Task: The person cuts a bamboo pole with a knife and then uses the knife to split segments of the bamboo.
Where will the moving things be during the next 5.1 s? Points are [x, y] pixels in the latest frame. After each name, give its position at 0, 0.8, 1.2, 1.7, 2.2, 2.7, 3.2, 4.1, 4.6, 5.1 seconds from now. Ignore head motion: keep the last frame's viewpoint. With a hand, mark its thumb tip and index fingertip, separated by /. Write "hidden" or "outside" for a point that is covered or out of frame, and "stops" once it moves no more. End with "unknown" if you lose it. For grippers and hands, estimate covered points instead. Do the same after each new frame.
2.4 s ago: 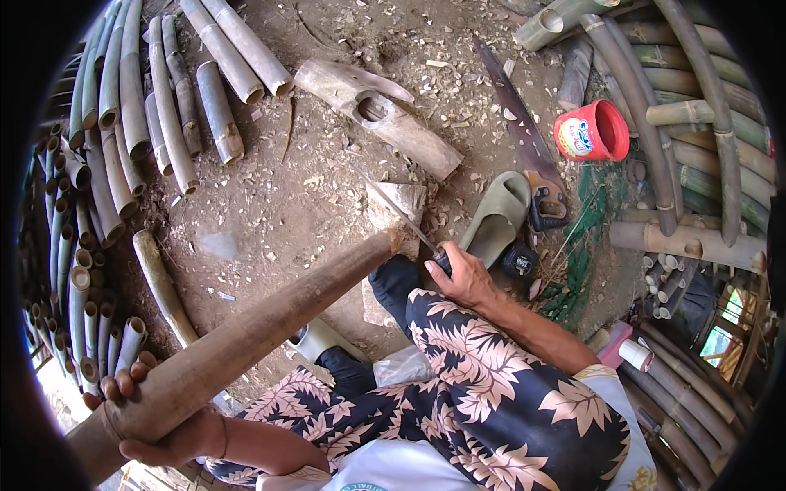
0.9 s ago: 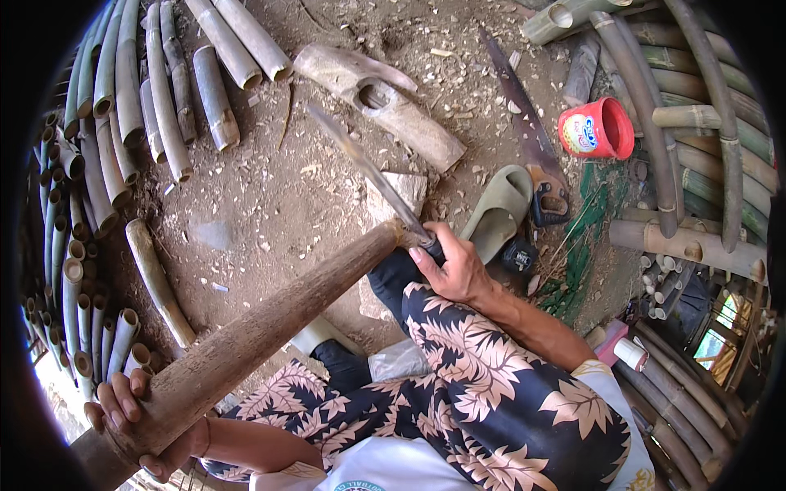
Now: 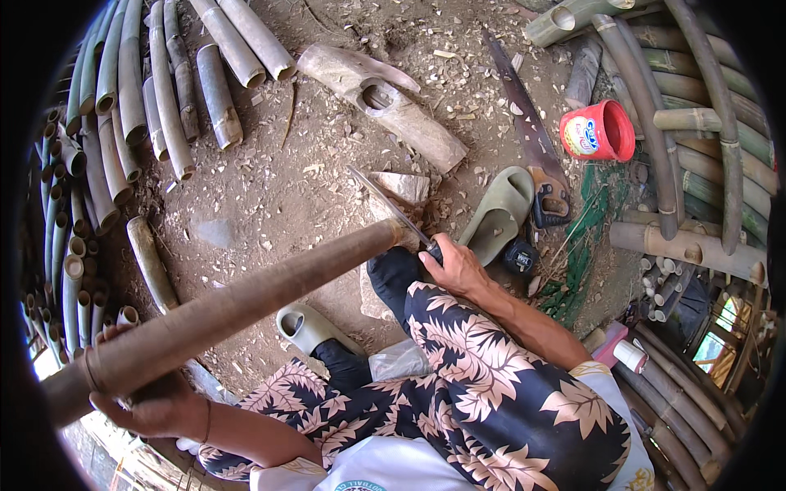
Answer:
long brown bamboo pole: [233, 311] [239, 313] [246, 321] [243, 320] [236, 305] [238, 303] [241, 311] [231, 292] [228, 296] [235, 312]
machete with black handle: [395, 212] [396, 208] [376, 216] [391, 215] [355, 187] [391, 221] [383, 215] [362, 210] [396, 209] [367, 202]
left hand: [98, 392]/[95, 336] [100, 391]/[90, 349] [124, 436]/[84, 372] [124, 416]/[96, 339] [259, 316]/[207, 271] [257, 314]/[210, 274] [265, 334]/[219, 287] [235, 307]/[192, 266] [240, 316]/[195, 269] [255, 339]/[203, 290]
right hand: [421, 257]/[434, 247] [421, 255]/[435, 244] [414, 261]/[423, 241] [421, 252]/[435, 244] [406, 261]/[416, 235] [414, 259]/[423, 240] [413, 257]/[424, 243] [409, 258]/[421, 241] [421, 248]/[435, 237] [408, 257]/[421, 242]

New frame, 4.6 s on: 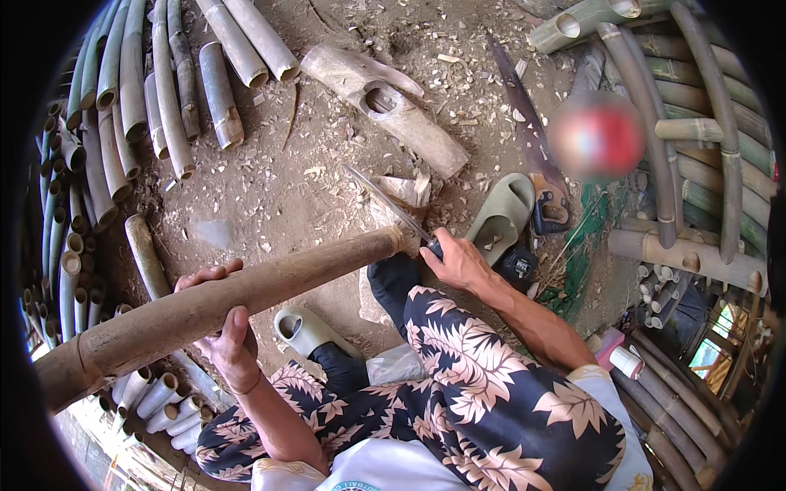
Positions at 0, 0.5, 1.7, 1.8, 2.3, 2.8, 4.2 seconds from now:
long brown bamboo pole: [227, 297] [234, 314] [230, 301] [228, 302] [241, 315] [231, 297] [236, 320]
machete with black handle: [395, 209] [367, 202] [360, 211] [395, 218] [377, 205] [381, 204] [377, 163]
left hand: [239, 317]/[193, 269] [254, 340]/[202, 290] [225, 313]/[185, 278] [227, 315]/[185, 279] [240, 351]/[194, 303] [187, 337]/[158, 285] [227, 373]/[177, 317]

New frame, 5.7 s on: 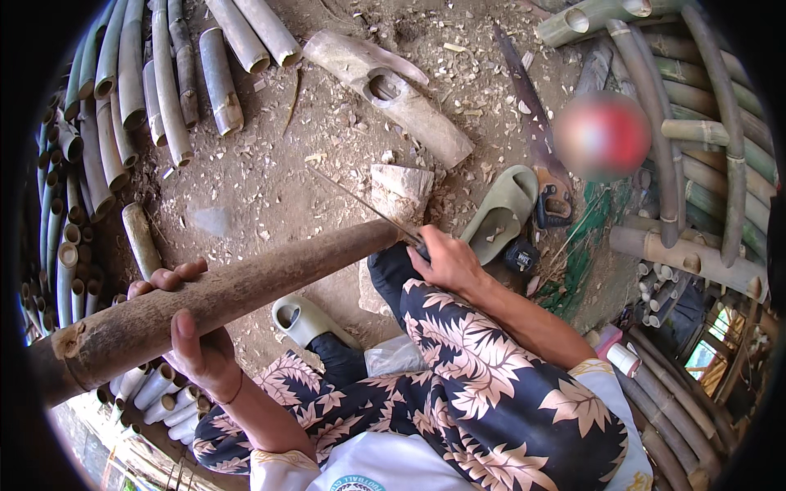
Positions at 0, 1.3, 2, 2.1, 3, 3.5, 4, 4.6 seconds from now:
long brown bamboo pole: [227, 293] [229, 294] [245, 303] [244, 305] [214, 332] [256, 264] [129, 215] [229, 249]
machete with black handle: [368, 207] [360, 182] [384, 199] [362, 180] [400, 207] [396, 201] [406, 192] [394, 204]
left hand: [183, 324]/[145, 278] [159, 323]/[129, 290] [187, 367]/[139, 314] [191, 375]/[141, 322] [215, 383]/[168, 331] [237, 274]/[203, 270] [125, 176]/[116, 163] [144, 237]/[150, 232]
right hand: [413, 254]/[423, 234] [410, 258]/[420, 232] [419, 245]/[429, 229] [409, 254]/[419, 231] [419, 244]/[430, 231] [427, 244]/[440, 235] [427, 246]/[438, 235] [425, 253]/[436, 236]

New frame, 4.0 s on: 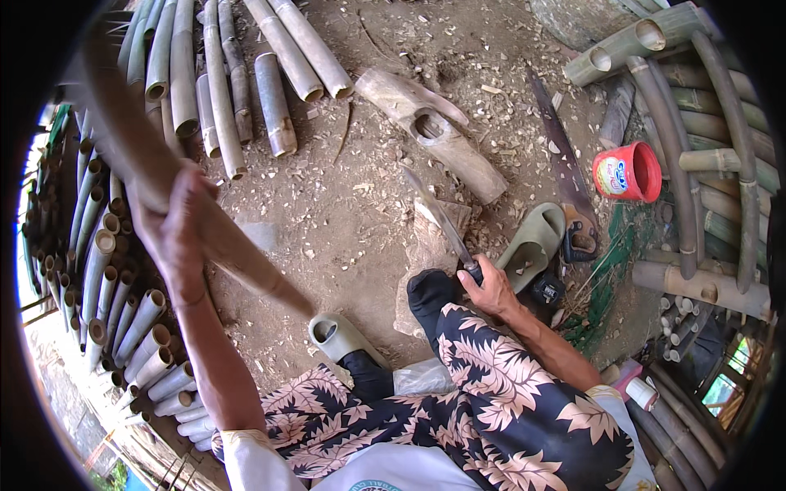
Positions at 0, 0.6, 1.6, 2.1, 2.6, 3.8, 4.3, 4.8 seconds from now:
long brown bamboo pole: [190, 215] [277, 261] [276, 272] [282, 275] [277, 264] [282, 267] [279, 266] [280, 261]
machete with black handle: [445, 225] [434, 235] [438, 242] [429, 215] [432, 236] [436, 231] [441, 251] [438, 217]
left hand: [193, 179]/[180, 165] [196, 238]/[201, 235] [190, 275]/[177, 242] [190, 291]/[175, 250] [172, 264]/[175, 240] [176, 289]/[167, 243] [159, 256]/[161, 243] [160, 249]/[161, 239]

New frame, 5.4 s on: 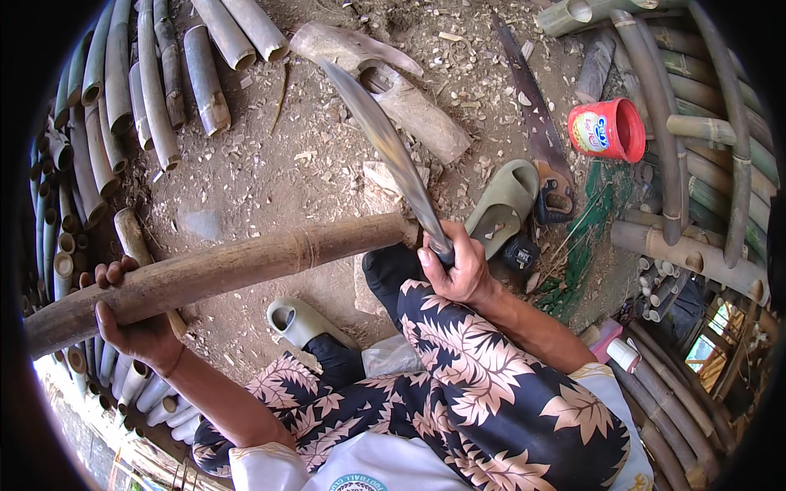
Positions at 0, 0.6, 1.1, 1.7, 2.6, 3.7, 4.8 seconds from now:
long brown bamboo pole: [224, 268] [224, 269] [218, 257] [220, 266] [216, 272] [221, 121] [220, 351]
machete with black handle: [393, 155] [394, 196] [389, 215] [386, 190] [383, 197] [430, 192] [270, 210]
left hand: [101, 309]/[92, 275] [100, 318]/[88, 264] [90, 277]/[90, 260] [94, 305]/[91, 277] [84, 309]/[84, 279] [282, 161]/[269, 161] [240, 440]/[188, 411]
right hand: [418, 251]/[428, 229] [424, 246]/[437, 236] [425, 269]/[437, 250] [427, 266]/[436, 245] [425, 259]/[436, 239] [441, 253]/[450, 247] [321, 250]/[341, 241]

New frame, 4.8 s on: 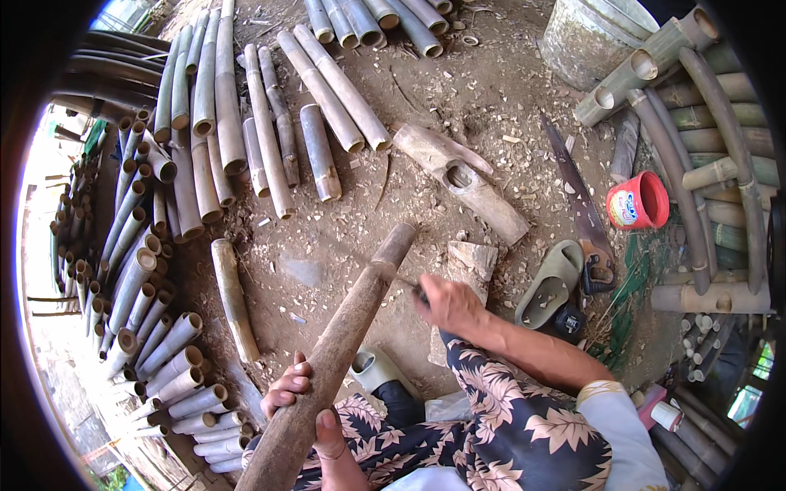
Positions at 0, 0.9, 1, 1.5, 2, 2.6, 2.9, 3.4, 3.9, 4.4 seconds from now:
long brown bamboo pole: [336, 347] [346, 350] [351, 348] [305, 342] [330, 343] [363, 341] [367, 342] [376, 345] [338, 338] [365, 341]
machete with black handle: [375, 266] [386, 284] [362, 295] [354, 305] [358, 296] [402, 288] [408, 260] [405, 271] [371, 307] [374, 297]
left hand: [333, 417]/[283, 393] [357, 426]/[320, 411] [359, 431]/[325, 415] [275, 386]/[243, 358] [297, 389]/[263, 376] [358, 420]/[297, 401] [366, 428]/[312, 410] [368, 434]/[345, 423] [304, 403]/[264, 367] [352, 425]/[293, 400]
right hand: [412, 302]/[428, 297] [418, 308]/[431, 302] [420, 302]/[434, 296] [422, 304]/[436, 299] [417, 308]/[430, 303] [431, 308]/[445, 304] [441, 304]/[453, 299] [448, 305]/[460, 300] [443, 313]/[456, 306] [441, 322]/[453, 314]

